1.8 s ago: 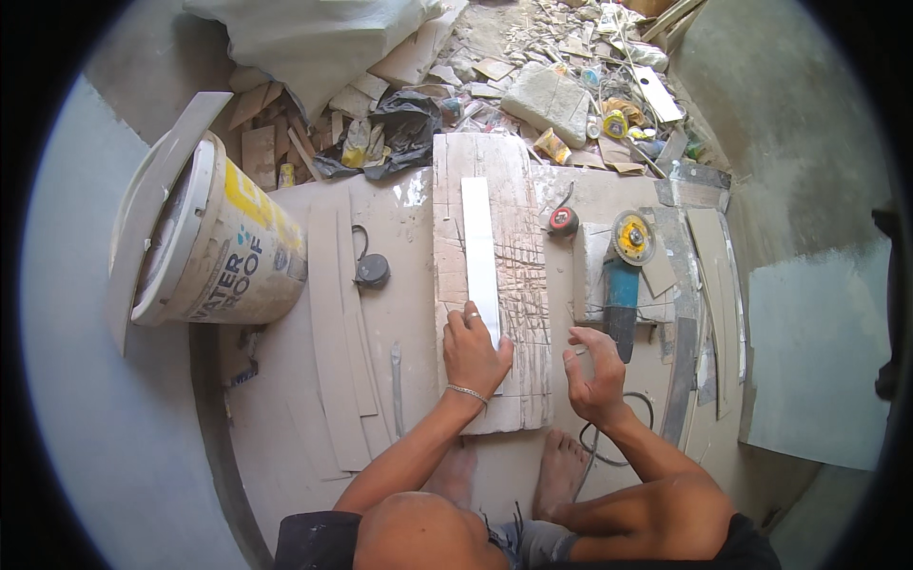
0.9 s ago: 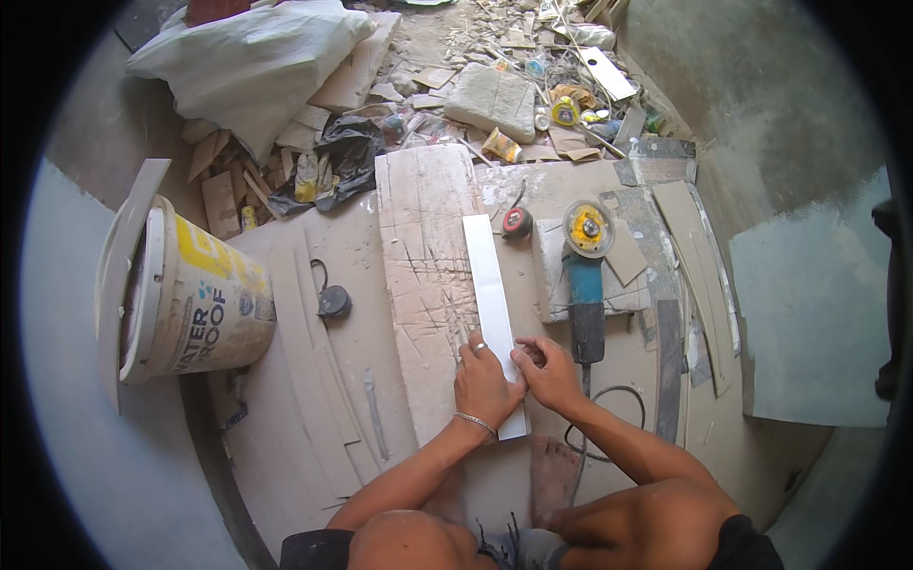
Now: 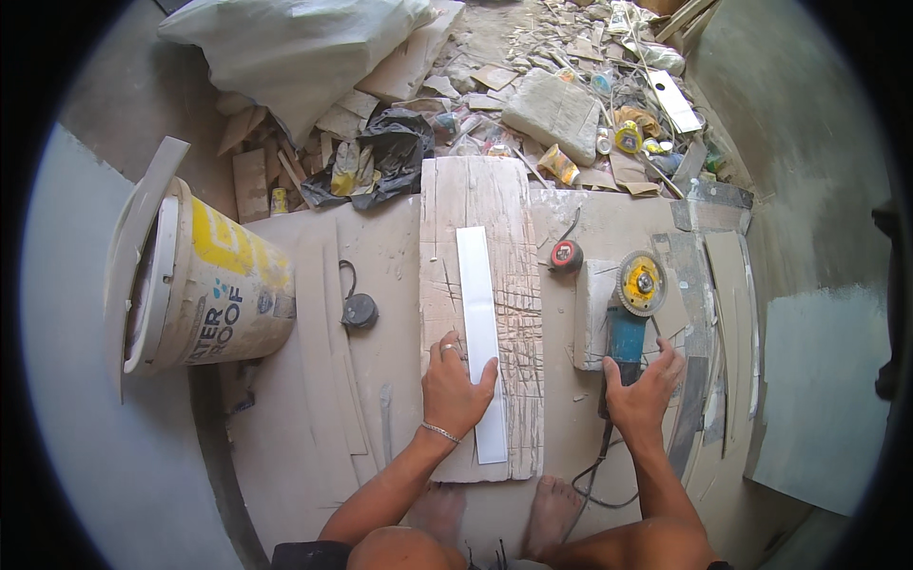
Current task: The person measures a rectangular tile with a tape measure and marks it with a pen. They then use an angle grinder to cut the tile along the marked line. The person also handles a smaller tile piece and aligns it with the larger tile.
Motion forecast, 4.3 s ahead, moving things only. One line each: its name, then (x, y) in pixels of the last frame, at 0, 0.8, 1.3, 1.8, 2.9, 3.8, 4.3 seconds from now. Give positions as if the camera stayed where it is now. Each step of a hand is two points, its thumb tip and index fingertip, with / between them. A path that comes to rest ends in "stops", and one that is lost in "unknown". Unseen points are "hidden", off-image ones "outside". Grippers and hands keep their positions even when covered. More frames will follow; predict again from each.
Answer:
long white tile strip: (481, 342) (515, 367) (510, 331) (506, 295) stops
teal angle grinder: (629, 328) (704, 320) (516, 333) (425, 324) (504, 277) (485, 276) (484, 278)
left hand: (491, 366)/(456, 338) (519, 400)/(499, 372) (532, 471)/(542, 421) (486, 423)/(473, 385) (481, 303)/(479, 295) (496, 291)/(486, 291) (495, 290)/(486, 289)
right hand: (607, 364)/(653, 341) (677, 396)/(672, 343) (471, 404)/(482, 365) (398, 368)/(443, 338) (469, 325)/(507, 314) (464, 331)/(501, 320) (463, 334)/(499, 322)

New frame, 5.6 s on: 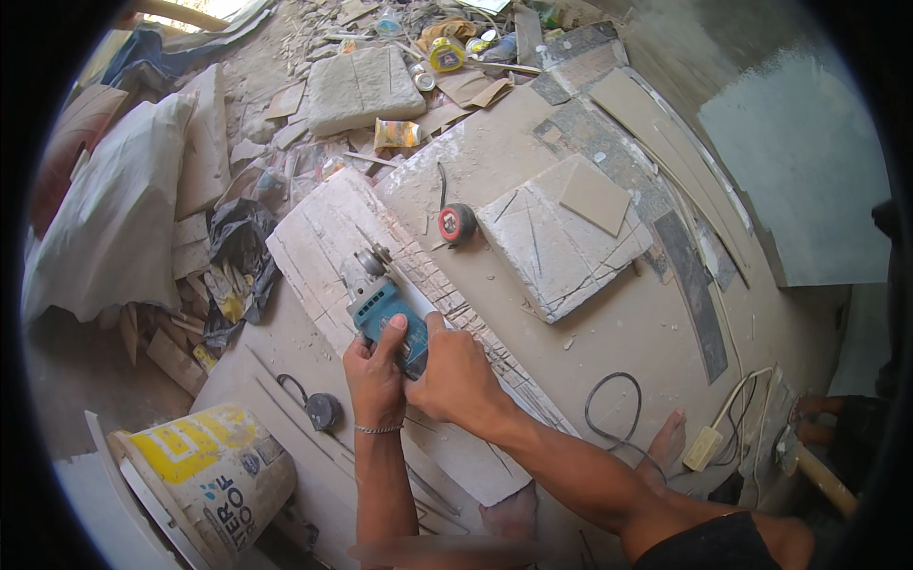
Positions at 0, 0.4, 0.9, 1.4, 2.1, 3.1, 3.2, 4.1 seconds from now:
teal angle grinder: (385, 312) (386, 313) (388, 315) (391, 318) (395, 324) (401, 332) stops
left hand: (395, 317)/(398, 318) (337, 322)/(379, 310) (333, 319)/(381, 308) (333, 317)/(381, 306) (331, 316)/(381, 305) (330, 315)/(380, 304) (330, 316)/(380, 305) (327, 318)/(370, 305)
right hand: (408, 378)/(435, 337) (410, 374)/(435, 332) (417, 376)/(437, 336) (418, 380)/(439, 338) (424, 386)/(445, 343) (428, 391)/(449, 349) (428, 393)/(449, 351) (432, 398)/(454, 357)

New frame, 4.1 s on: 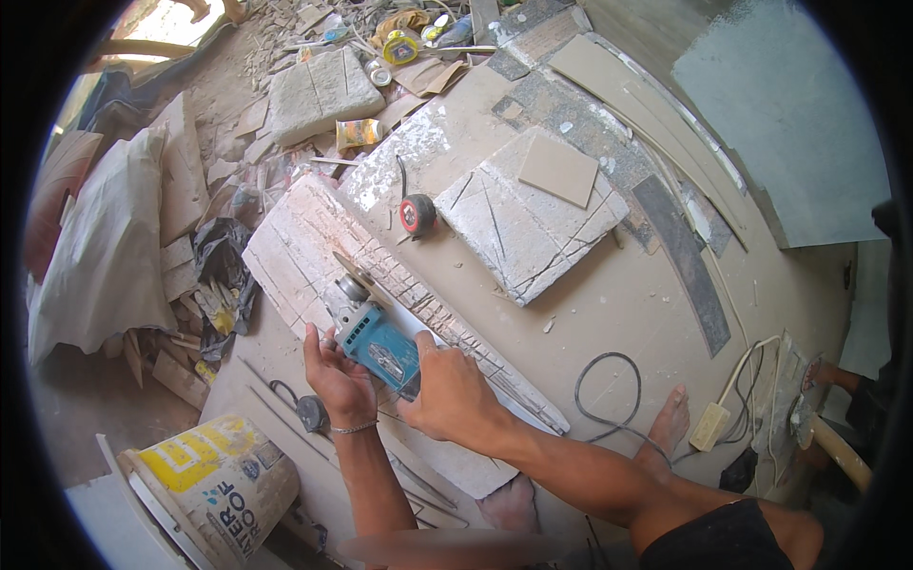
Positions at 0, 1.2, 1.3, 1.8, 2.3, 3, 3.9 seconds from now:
long white tile strip: (411, 325) (411, 325) (411, 325) (418, 330) (421, 334) (430, 341) (441, 349)
teal angle grinder: (377, 339) (379, 342) (380, 342) (382, 343) (387, 349) (393, 354) (400, 362)
left hand: (302, 327)/(345, 310) (349, 326)/(346, 313) (344, 321)/(343, 311) (344, 319)/(338, 307) (344, 320)/(336, 303) (336, 332)/(333, 290) (338, 330)/(333, 289)
right hand: (408, 398)/(429, 355) (410, 403)/(431, 358) (409, 405)/(432, 359) (412, 407)/(434, 361) (416, 411)/(438, 365) (426, 416)/(445, 371) (433, 422)/(451, 378)

